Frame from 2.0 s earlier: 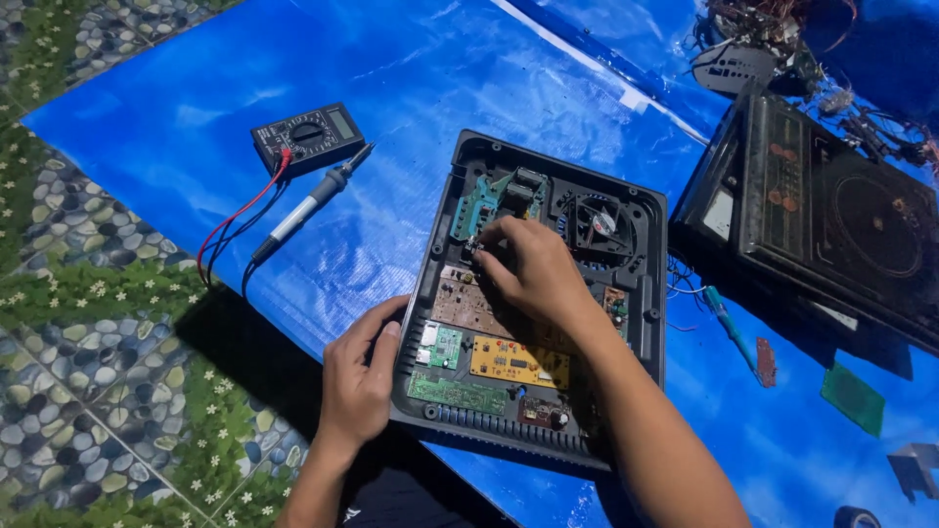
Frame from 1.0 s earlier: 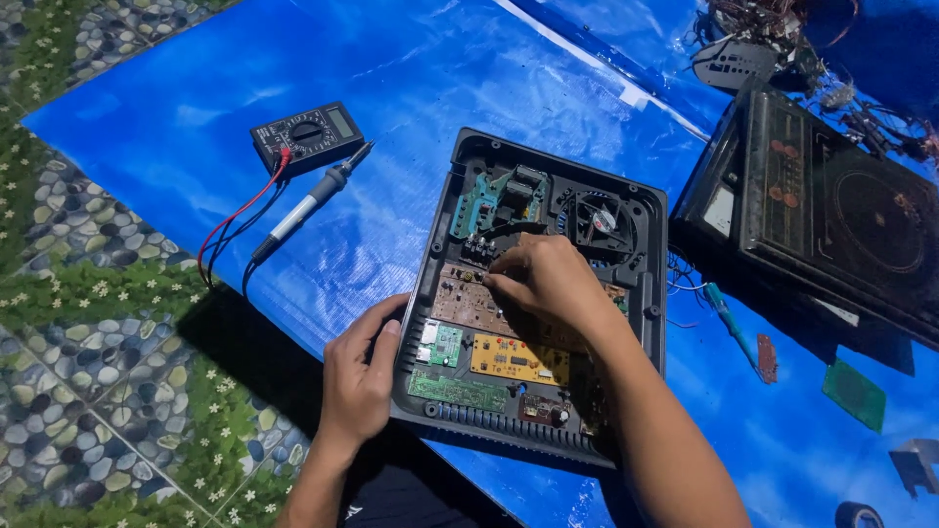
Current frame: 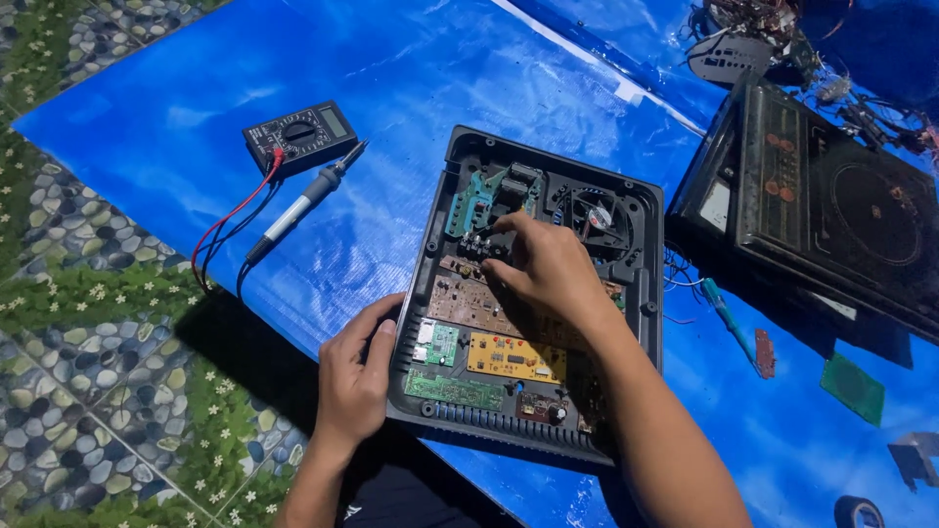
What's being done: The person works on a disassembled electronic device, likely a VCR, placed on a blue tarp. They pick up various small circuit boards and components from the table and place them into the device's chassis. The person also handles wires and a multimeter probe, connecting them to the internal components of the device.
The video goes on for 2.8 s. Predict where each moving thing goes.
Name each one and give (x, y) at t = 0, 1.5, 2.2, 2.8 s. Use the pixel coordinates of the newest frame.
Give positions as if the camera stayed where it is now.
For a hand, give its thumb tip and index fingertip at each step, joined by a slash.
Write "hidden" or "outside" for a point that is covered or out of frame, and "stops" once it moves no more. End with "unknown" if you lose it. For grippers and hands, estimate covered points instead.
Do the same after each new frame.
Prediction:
right hand: (489, 265)/(498, 232) (491, 279)/(489, 272) (498, 274)/(493, 269) (505, 272)/(500, 270)

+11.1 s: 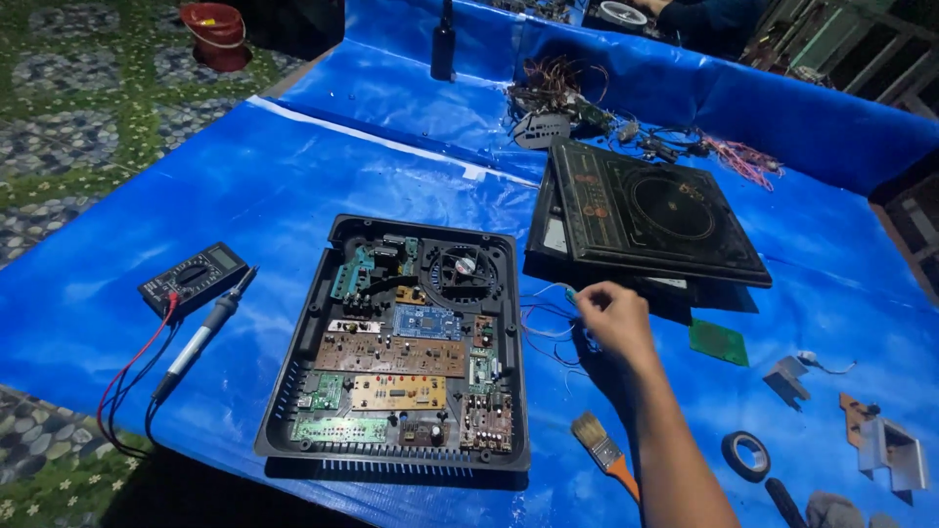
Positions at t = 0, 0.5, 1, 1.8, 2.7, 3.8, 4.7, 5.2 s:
white wire: (552, 286) (613, 290) (643, 284) (700, 273) (663, 263) (659, 252) (537, 307) (537, 307)
thin black wire: (575, 331) (614, 341) (597, 405) (651, 378) (648, 381) hidden (515, 443) (524, 410)
right hand: (581, 304)/(576, 302) (635, 294)/(634, 297) (588, 359)/(583, 352) (749, 277)/(753, 278) (703, 270)/(703, 270) (706, 256)/(699, 260) (498, 466)/(486, 468) (523, 337)/(502, 338)

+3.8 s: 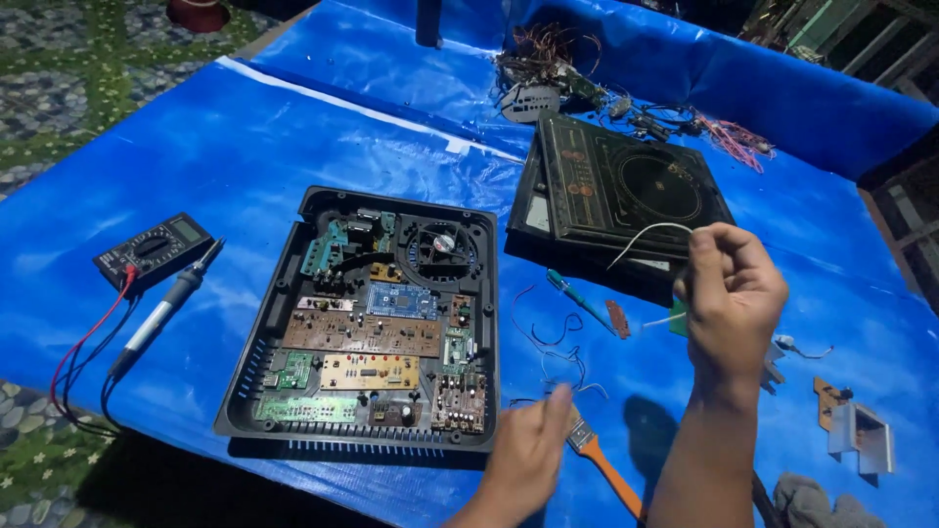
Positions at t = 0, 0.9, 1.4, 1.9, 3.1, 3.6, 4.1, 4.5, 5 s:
white wire: (650, 227) (546, 275) stops
thin black wire: hidden (495, 420) (505, 387) (313, 365) (387, 400) (404, 258) (397, 230) (391, 231) (349, 234)
left hand: (567, 391)/(549, 452) (511, 442)/(475, 501) (503, 438)/(484, 502) (336, 362)/(383, 406) (313, 318)/(354, 370) (393, 253)/(399, 315) (413, 246)/(418, 250) (414, 261)/(420, 272) (305, 272)/(291, 257)
right hand: (698, 233)/(691, 236) (475, 444)/(463, 445) (507, 313)/(485, 313) (447, 431)/(442, 436) (425, 430)/(438, 434) (416, 272)/(395, 250) (392, 228)/(389, 220) (378, 211)/(374, 207) (385, 176)/(377, 163)

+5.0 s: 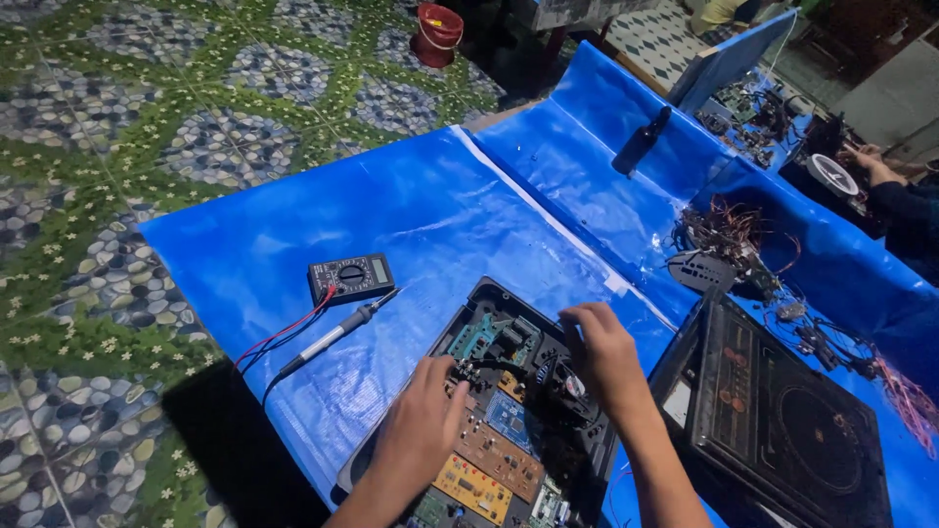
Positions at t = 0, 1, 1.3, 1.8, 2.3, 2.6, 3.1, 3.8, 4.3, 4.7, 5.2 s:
thin black wire: (514, 367) (517, 322) (519, 320) (521, 326) (523, 326) (522, 326) (522, 324) (557, 348) (591, 350) (585, 343) (577, 349)
left hand: (468, 389)/(459, 364) (500, 332)/(500, 316) (508, 327)/(506, 320) (513, 324)/(510, 323) (518, 323)/(507, 327) (517, 320)/(505, 326) (518, 321)/(506, 328) (519, 328)/(516, 322) stops
right hand: (565, 327)/(564, 313) (539, 344)/(530, 320) (536, 342)/(530, 322) (533, 338)/(530, 326) (535, 338)/(530, 329) (535, 340)/(530, 332) (528, 339)/(527, 332) (587, 378)/(578, 366) (626, 370)/(619, 359) (620, 367)/(617, 350) (614, 377)/(607, 361)

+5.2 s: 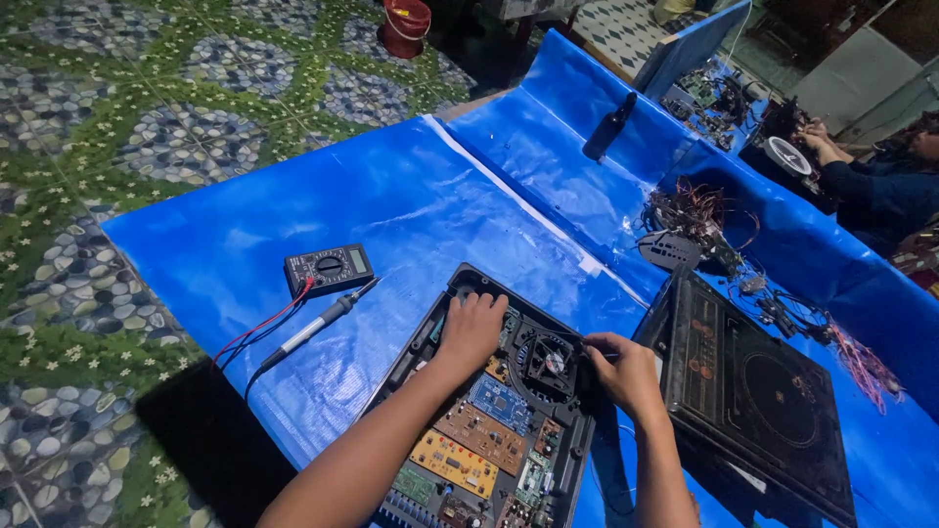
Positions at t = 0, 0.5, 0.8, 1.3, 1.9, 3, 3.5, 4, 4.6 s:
right hand: (590, 351)/(583, 336) (584, 353)/(577, 340) (581, 357)/(574, 343) (583, 356)/(577, 343) (585, 353)/(578, 342) (587, 359)/(580, 346) (586, 360)/(581, 351) (579, 364)/(575, 349) (563, 382)/(574, 344)

